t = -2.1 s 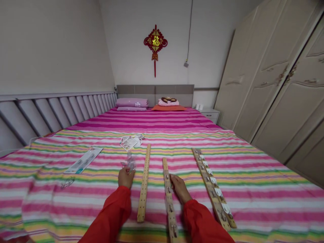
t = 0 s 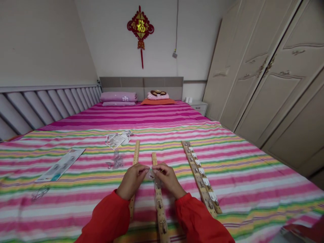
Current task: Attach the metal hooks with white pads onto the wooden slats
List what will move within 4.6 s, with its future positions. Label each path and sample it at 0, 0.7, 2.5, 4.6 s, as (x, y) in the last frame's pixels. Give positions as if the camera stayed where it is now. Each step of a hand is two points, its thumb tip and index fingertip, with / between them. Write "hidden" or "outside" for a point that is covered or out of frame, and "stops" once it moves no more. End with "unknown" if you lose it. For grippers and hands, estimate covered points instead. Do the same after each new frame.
metal hook on clear adhesive pad: (151, 174) (155, 159) (155, 163) hidden
left hand: (149, 170)/(151, 169) (155, 156)/(153, 156) (156, 163)/(156, 158) (120, 169)/(119, 166)
right hand: (154, 171)/(152, 169) (157, 156)/(158, 156) unknown

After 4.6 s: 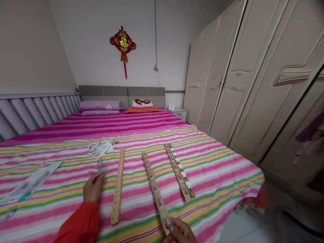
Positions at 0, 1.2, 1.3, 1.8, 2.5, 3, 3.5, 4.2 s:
light wooden slat with rows of holes: (119, 181) (119, 181) (119, 181) (120, 176) (135, 181) stops
metal hook on clear adhesive pad: hidden hidden hidden hidden hidden (93, 174) (91, 176) (122, 192)
left hand: (105, 175)/(104, 172) (98, 193)/(99, 191) (98, 194)/(99, 192) (124, 197)/(119, 183) (136, 195)/(134, 185) (88, 176)/(91, 173) (88, 177)/(89, 176) (121, 193)/(119, 191)

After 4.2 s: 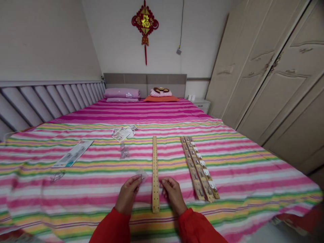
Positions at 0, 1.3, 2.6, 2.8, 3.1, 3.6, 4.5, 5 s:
metal hook on clear adhesive pad: (143, 177) (159, 194) (156, 195) (157, 195) (157, 196) (157, 196) (155, 192) (155, 192)
metal hook on clear adhesive pad: hidden hidden hidden hidden hidden hidden (124, 152) (123, 159)
left hand: (142, 178)/(140, 175) (150, 192)/(150, 192) (157, 192)/(156, 198) (157, 193)/(156, 198) (159, 187)/(155, 196) (158, 184)/(153, 195) (127, 156)/(129, 154) (121, 158)/(121, 156)
right hand: (162, 179)/(161, 181) (161, 186)/(162, 190) (159, 185)/(160, 190) (158, 192)/(160, 200) (158, 197)/(158, 199) (158, 199)/(160, 199) (160, 188)/(158, 196) (165, 185)/(164, 192)

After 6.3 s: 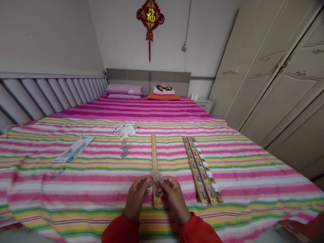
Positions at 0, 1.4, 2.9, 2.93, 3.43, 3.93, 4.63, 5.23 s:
left hand: (150, 178)/(150, 177) (156, 172)/(154, 172) (159, 169)/(153, 173) stops
right hand: (160, 179)/(160, 183) (159, 175)/(160, 177) (157, 178)/(157, 170) (157, 178)/(157, 170) (159, 178)/(159, 170) (160, 173)/(161, 171) (165, 168)/(162, 171) (162, 166)/(164, 167)

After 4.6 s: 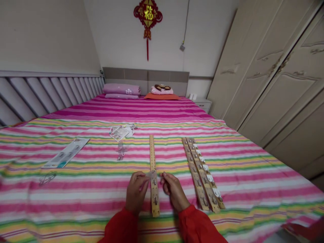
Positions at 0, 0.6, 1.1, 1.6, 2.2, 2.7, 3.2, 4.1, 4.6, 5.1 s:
light wooden slat with rows of holes: (153, 169) (153, 169) (153, 169) (153, 169) (153, 169) (153, 169) (153, 169) (154, 182) stops
metal hook on clear adhesive pad: (155, 200) (155, 200) (155, 200) (155, 200) (155, 200) (155, 200) (155, 200) (157, 218) stops
metal hook on clear adhesive pad: (154, 182) (154, 182) (154, 182) (154, 182) (154, 182) (154, 182) (154, 182) (155, 194) stops
metal hook on clear adhesive pad: (152, 176) (156, 172) (155, 168) (154, 166) (153, 167) (153, 167) (154, 168) (154, 177) stops
metal hook on clear adhesive pad: hidden hidden hidden hidden hidden hidden hidden (120, 157) (120, 155) (132, 165)
left hand: (146, 180)/(149, 179) (152, 179)/(148, 170) (154, 164)/(153, 163) (154, 162)/(150, 161) (154, 164)/(151, 163) (154, 163)/(150, 164) (157, 162)/(150, 163) (149, 165)/(146, 168) (121, 157)/(119, 161) (132, 167)/(130, 169)
right hand: (164, 173)/(161, 176) (160, 172)/(162, 172) (160, 168)/(159, 167) (156, 167)/(158, 168) (156, 168)/(158, 169) (155, 169)/(158, 168) (155, 169)/(159, 168) (156, 176)/(159, 177) (159, 172)/(160, 176) (161, 172)/(162, 175)

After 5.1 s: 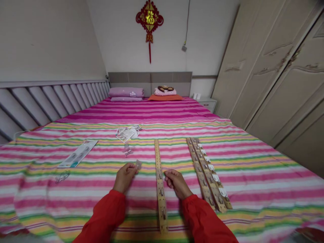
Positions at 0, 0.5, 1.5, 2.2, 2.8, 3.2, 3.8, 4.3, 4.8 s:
metal hook on clear adhesive pad: (138, 165) (159, 175) (159, 171) (159, 162) stops
left hand: (138, 167)/(136, 169) (155, 176)/(158, 178) (155, 169)/(156, 169) (158, 163)/(156, 164) (158, 162)/(156, 163) (158, 162)/(155, 163) (158, 164)/(158, 159) (158, 164)/(159, 158) (157, 165)/(160, 162)
right hand: (166, 171)/(167, 175) (163, 172)/(163, 173) (162, 169)/(163, 170) (161, 163)/(162, 164) (161, 163)/(161, 162) (161, 163)/(161, 163) (161, 163)/(158, 159) (161, 163)/(157, 158) (161, 164)/(156, 162)

